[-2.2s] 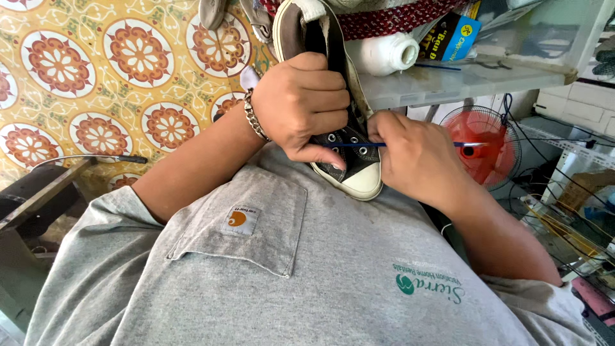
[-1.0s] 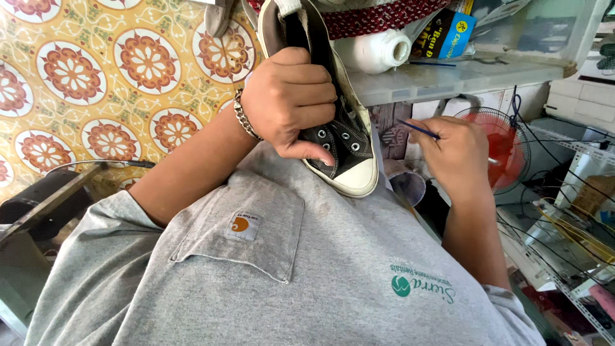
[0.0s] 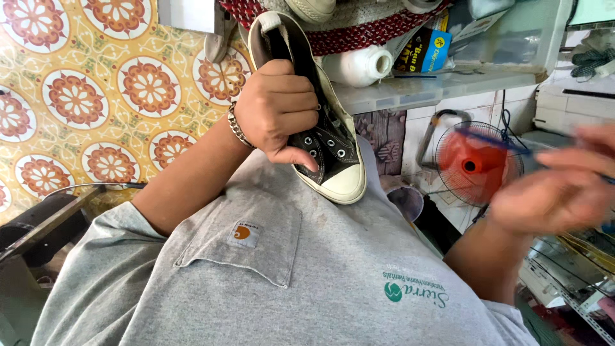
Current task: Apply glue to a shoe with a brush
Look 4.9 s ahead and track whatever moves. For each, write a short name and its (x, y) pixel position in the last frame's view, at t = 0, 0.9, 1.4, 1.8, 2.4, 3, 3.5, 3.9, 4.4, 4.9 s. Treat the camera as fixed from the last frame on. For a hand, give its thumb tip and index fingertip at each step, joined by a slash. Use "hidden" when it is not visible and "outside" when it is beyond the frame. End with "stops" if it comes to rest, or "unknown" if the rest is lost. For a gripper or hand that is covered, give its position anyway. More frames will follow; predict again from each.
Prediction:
thin blue-handled brush: (543, 156) (396, 63) (407, 63) (500, 82) (500, 94) (422, 161) (418, 166) (424, 173) (418, 169) (414, 163)
left hand: (317, 171)/(300, 124) (315, 173)/(295, 130) (305, 173)/(301, 128) (310, 170)/(304, 127) (316, 169)/(301, 126) stops
right hand: (589, 179)/(540, 162) (385, 64)/(388, 57) (414, 59)/(418, 53) (529, 79)/(536, 79) (504, 87)/(527, 95) (435, 164)/(457, 181) (427, 175)/(447, 190) (434, 181)/(455, 198) (428, 178)/(448, 194) (426, 171)/(445, 188)

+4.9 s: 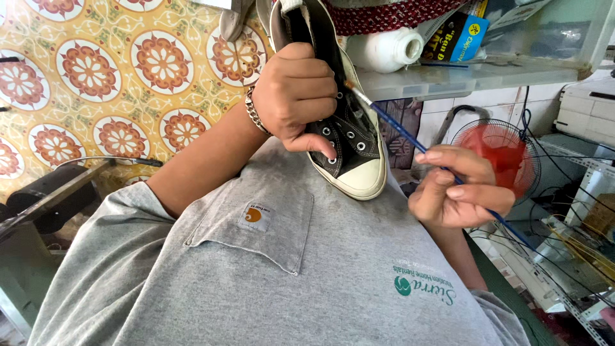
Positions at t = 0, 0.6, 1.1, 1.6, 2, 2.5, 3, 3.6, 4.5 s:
thin blue-handled brush: (434, 160) (441, 168) (441, 179) (456, 166) (450, 174) (467, 176) (447, 170) (512, 90) (422, 47)
right hand: (447, 169)/(465, 188) (452, 175)/(469, 193) (453, 186)/(472, 203) (474, 167)/(489, 184) (471, 175)/(485, 194) (491, 175)/(502, 195) (458, 170)/(476, 195) (518, 77)/(527, 91) (412, 43)/(412, 38)

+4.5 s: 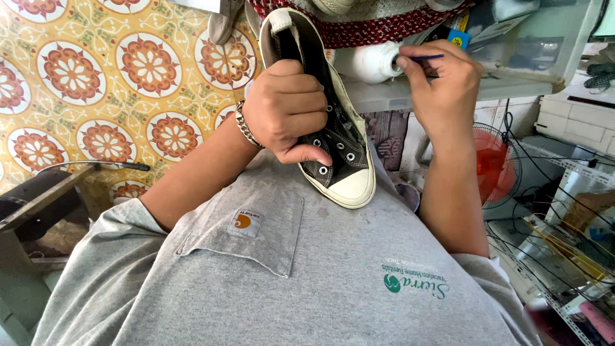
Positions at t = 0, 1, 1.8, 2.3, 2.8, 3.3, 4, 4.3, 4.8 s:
thin blue-handled brush: (411, 59) (519, 101) (438, 144) (426, 157) (431, 157) (462, 170) (462, 165) (456, 167) (479, 164)
right hand: (401, 55)/(402, 50) (523, 93)/(547, 104) (450, 152)/(475, 169) (431, 167)/(457, 183) (439, 166)/(465, 185) (454, 164)/(492, 184) (467, 161)/(497, 179) (458, 166)/(487, 183) (480, 143)/(502, 171)

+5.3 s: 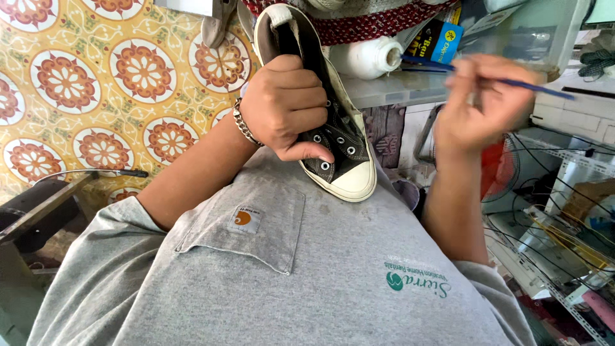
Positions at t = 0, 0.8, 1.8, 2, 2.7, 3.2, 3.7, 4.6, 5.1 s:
thin blue-handled brush: (473, 73) (404, 55) (521, 78) (516, 83) (453, 172) (440, 161) (449, 150) (417, 200) (403, 219)
left hand: (333, 160)/(305, 121) (329, 147)/(326, 121) (329, 176)/(339, 121) (331, 177)/(337, 121) (336, 156)/(330, 125) (339, 160)/(323, 127) stops
right hand: (471, 61)/(488, 69) (393, 56)/(393, 44) (532, 70)/(550, 79) (518, 73)/(536, 81) (460, 178)/(485, 193) (425, 150)/(447, 167) (444, 130)/(478, 152) (409, 191)/(432, 209) (401, 229)/(418, 256)

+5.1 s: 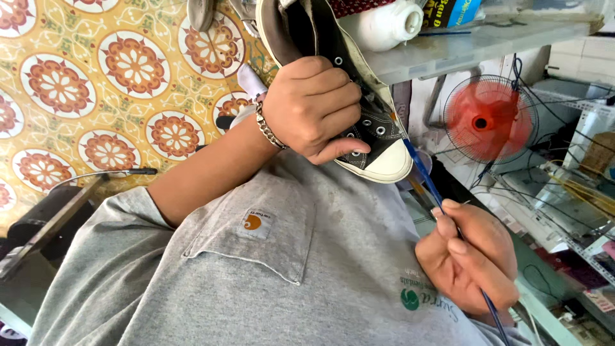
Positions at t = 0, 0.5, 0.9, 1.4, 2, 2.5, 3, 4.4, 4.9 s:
thin blue-handled brush: (444, 211) (439, 214) (436, 217) (456, 200) (451, 206) (508, 169) (451, 18) (563, 29) (560, 38)
left hand: (368, 151)/(343, 117) (369, 146)/(343, 116) (371, 146)/(341, 116) (370, 147)/(338, 118) (369, 144)/(339, 117) (368, 143)/(340, 117) (359, 138)/(348, 113) (360, 134)/(356, 111) (361, 130)/(362, 109)
right hand: (443, 222)/(465, 250) (441, 229)/(457, 259) (440, 221)/(453, 255) (463, 187)/(475, 214) (444, 211)/(462, 233) (548, 195)/(545, 224) (456, 12)/(468, 15) (594, 20)/(600, 21) (565, 28)/(583, 34)

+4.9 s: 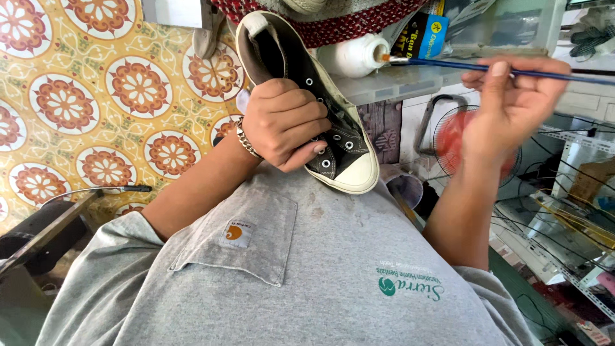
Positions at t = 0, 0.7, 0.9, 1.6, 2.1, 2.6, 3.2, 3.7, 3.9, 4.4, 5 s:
thin blue-handled brush: (500, 69) (450, 180) (454, 186) (442, 181) (447, 186) (454, 183) (439, 178) (439, 190) (450, 192) (444, 194) (422, 232)
right hand: (503, 61)/(519, 66) (459, 180)/(478, 196) (455, 182)/(475, 203) (441, 177)/(462, 195) (441, 183)/(467, 201) (472, 179)/(496, 203) (436, 168)/(466, 190) (419, 170)/(446, 192) (444, 177)/(471, 205) (431, 182)/(463, 205) (411, 204)/(433, 232)

